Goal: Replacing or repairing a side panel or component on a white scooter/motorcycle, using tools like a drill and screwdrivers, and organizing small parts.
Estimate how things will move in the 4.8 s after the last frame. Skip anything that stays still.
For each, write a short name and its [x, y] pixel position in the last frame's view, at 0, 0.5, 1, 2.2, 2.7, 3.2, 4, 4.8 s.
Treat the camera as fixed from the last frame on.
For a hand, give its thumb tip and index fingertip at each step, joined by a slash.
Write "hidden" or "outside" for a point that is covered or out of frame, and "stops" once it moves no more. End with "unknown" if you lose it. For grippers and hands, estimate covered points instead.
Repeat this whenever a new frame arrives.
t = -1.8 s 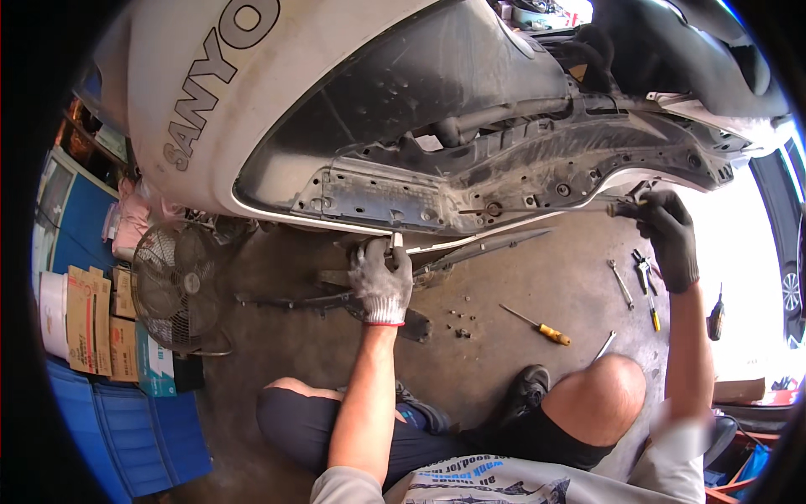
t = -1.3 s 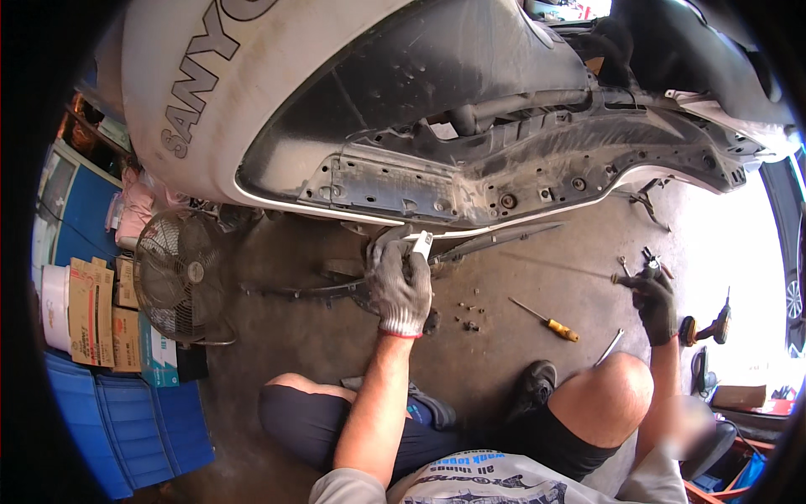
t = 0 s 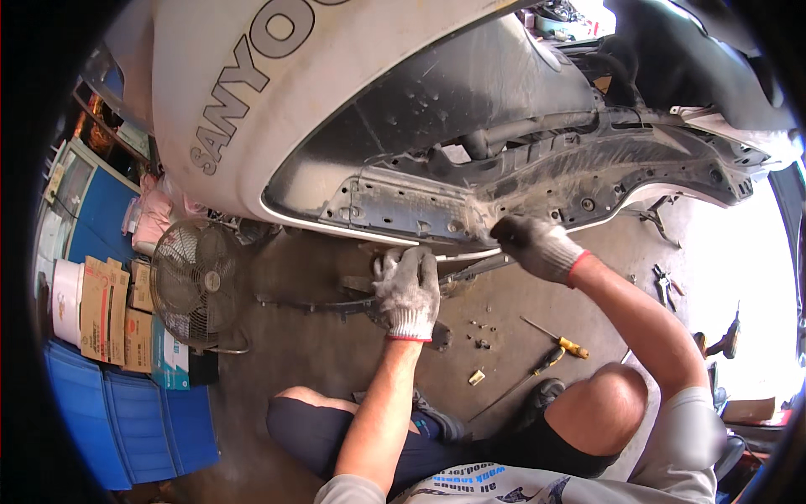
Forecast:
white scooter lower side panel: [485, 253] [547, 242] [548, 242] [553, 238] [559, 236] [561, 234] [562, 232] [518, 243]
left hand: [427, 260]/[420, 252] [444, 269]/[436, 254] [446, 269]/[437, 258] [444, 268]/[441, 254] [445, 267]/[441, 254] [443, 267]/[440, 252] [445, 264]/[441, 252] [424, 280]/[423, 270]
right hand: [505, 241]/[501, 234] [470, 235]/[468, 228] [470, 235]/[469, 229] [472, 236]/[453, 225] [471, 230]/[461, 217] [472, 230]/[458, 222] [469, 224]/[462, 216] [530, 332]/[530, 331]

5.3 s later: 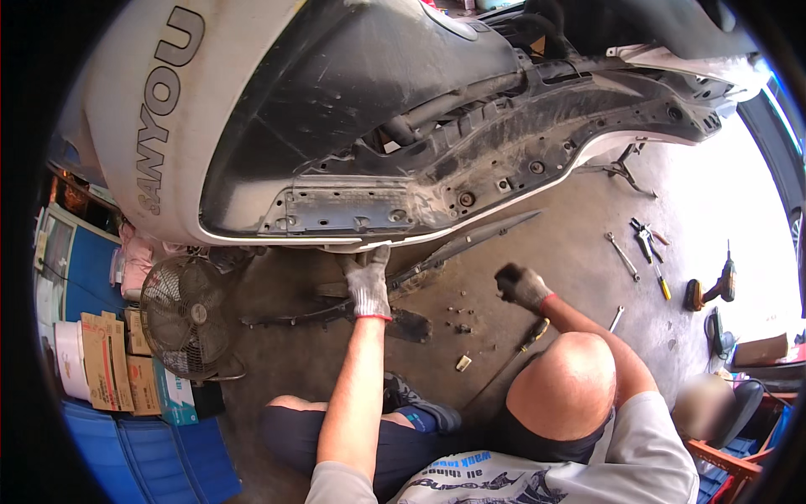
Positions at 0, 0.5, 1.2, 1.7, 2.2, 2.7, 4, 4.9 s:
white scooter lower side panel: [476, 219] [474, 219] [482, 217] [504, 205] [503, 205] [497, 207] [497, 205] [519, 185]
left hand: [383, 247]/[341, 235] [368, 238]/[360, 229] [371, 224]/[362, 208] [417, 214]/[368, 203] [379, 215]/[367, 204] [357, 217]/[368, 204] [346, 213]/[364, 199] [459, 257]/[457, 254]
right hand: [499, 280]/[499, 280] [446, 236]/[445, 234] [472, 251]/[478, 249] [491, 263]/[496, 258] [514, 272]/[517, 266] [514, 270]/[520, 267] [525, 274]/[527, 269] [611, 244]/[605, 235]

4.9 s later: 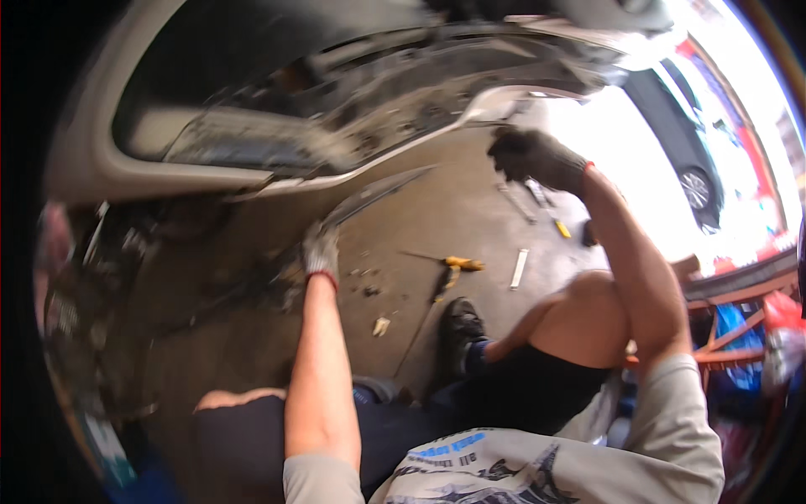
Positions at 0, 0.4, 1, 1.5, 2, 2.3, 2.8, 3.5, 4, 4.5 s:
dark teal corded drill: hidden [617, 259] [617, 259] [617, 257] [618, 259] [618, 289] [606, 287] [455, 307] [417, 307] [428, 310]
black power cord: hidden hidden [629, 294] [629, 294] [629, 294] [609, 253] [614, 263] hidden hidden hidden
left hand: [331, 223]/[328, 222] [468, 248]/[461, 239] [438, 313]/[432, 303] [453, 353]/[444, 347] [452, 351]/[441, 348] [468, 309]/[463, 306] [563, 236]/[561, 235] [362, 243]/[380, 241] [330, 248]/[350, 223] [340, 247]/[359, 221]
right hand: [502, 161]/[492, 157] [693, 264]/[687, 269] [566, 298]/[562, 299] [609, 257]/[605, 256] [609, 263]/[608, 262] [598, 305]/[595, 302] [584, 333]/[591, 308] [518, 332]/[501, 281] [476, 336]/[464, 304] [474, 340]/[464, 314]

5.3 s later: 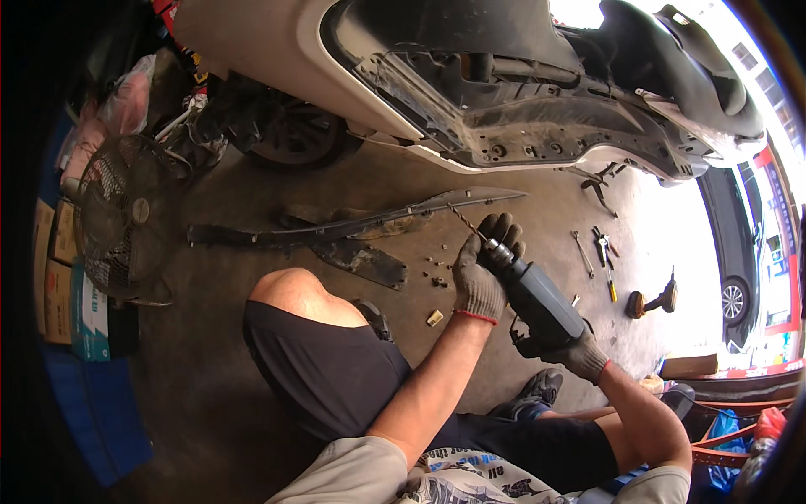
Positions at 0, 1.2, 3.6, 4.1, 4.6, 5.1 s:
dark teal corded drill: [540, 302] [501, 352] [493, 344] stops
black power cord: hidden [593, 318] [660, 364] [627, 385] [601, 368] [677, 332]
left hand: [475, 233]/[491, 216] [512, 301]/[506, 307] [719, 392]/[714, 393] [606, 378]/[609, 377] [542, 347]/[536, 341] [630, 324]/[639, 321]
right hand: [535, 348]/[536, 328] [607, 346]/[608, 334] unknown

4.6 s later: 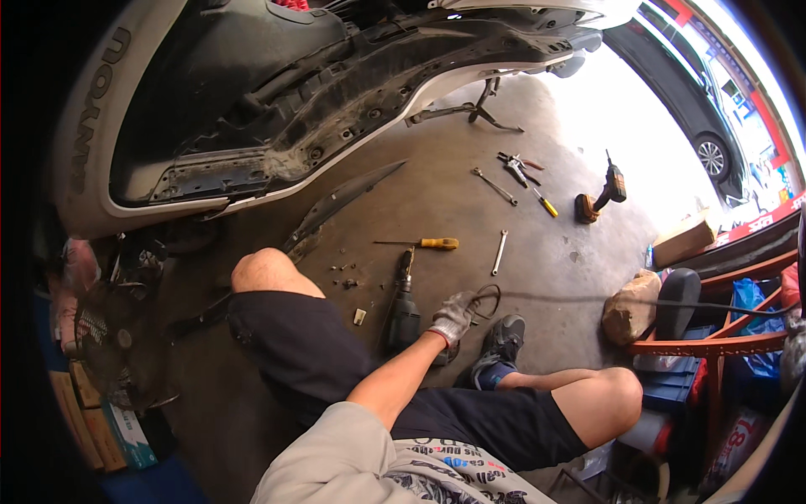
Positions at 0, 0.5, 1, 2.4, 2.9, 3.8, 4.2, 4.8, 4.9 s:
dark teal corded drill: [404, 325] [404, 325] [404, 325] [412, 326] [412, 328] [413, 332] [413, 333] stops
black power cord: [554, 297] [614, 228] [582, 242] [557, 238] [554, 240] [550, 243] [537, 243] [538, 248] [530, 246]
left hand: [478, 301]/[473, 296] [545, 243]/[557, 236] [555, 263]/[555, 262] [412, 287]/[405, 284] [418, 293]/[410, 284] [430, 288]/[430, 291] [428, 287]/[427, 289] [428, 288]/[427, 289] [421, 288]/[421, 290]
right hand: [795, 214]/[789, 220] [599, 239]/[591, 251] [614, 194]/[610, 205] [519, 311]/[522, 306] [506, 303]/[505, 300] [476, 322]/[476, 312] [444, 296]/[446, 293] [442, 289]/[441, 286] [437, 289]/[435, 287]

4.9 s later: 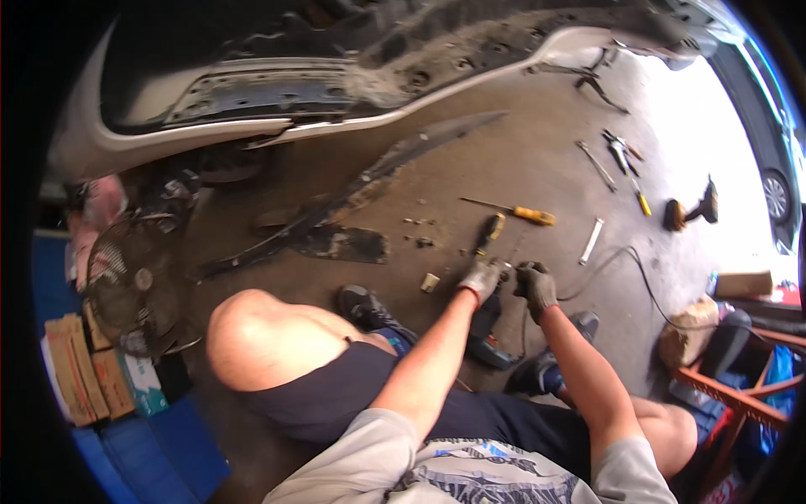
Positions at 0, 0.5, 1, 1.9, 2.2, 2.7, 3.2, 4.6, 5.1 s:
black power cord: [626, 247] [626, 249] [626, 258] [631, 258] [635, 254] [634, 258] [633, 262] [614, 332] [608, 331]
right hand: [518, 267]/[515, 265] [518, 270]/[514, 269] [520, 270]/[514, 270] [507, 272]/[504, 279] [508, 276]/[512, 271] [508, 269]/[518, 278] [512, 268]/[511, 283] [511, 273]/[511, 271] [513, 267]/[509, 276]

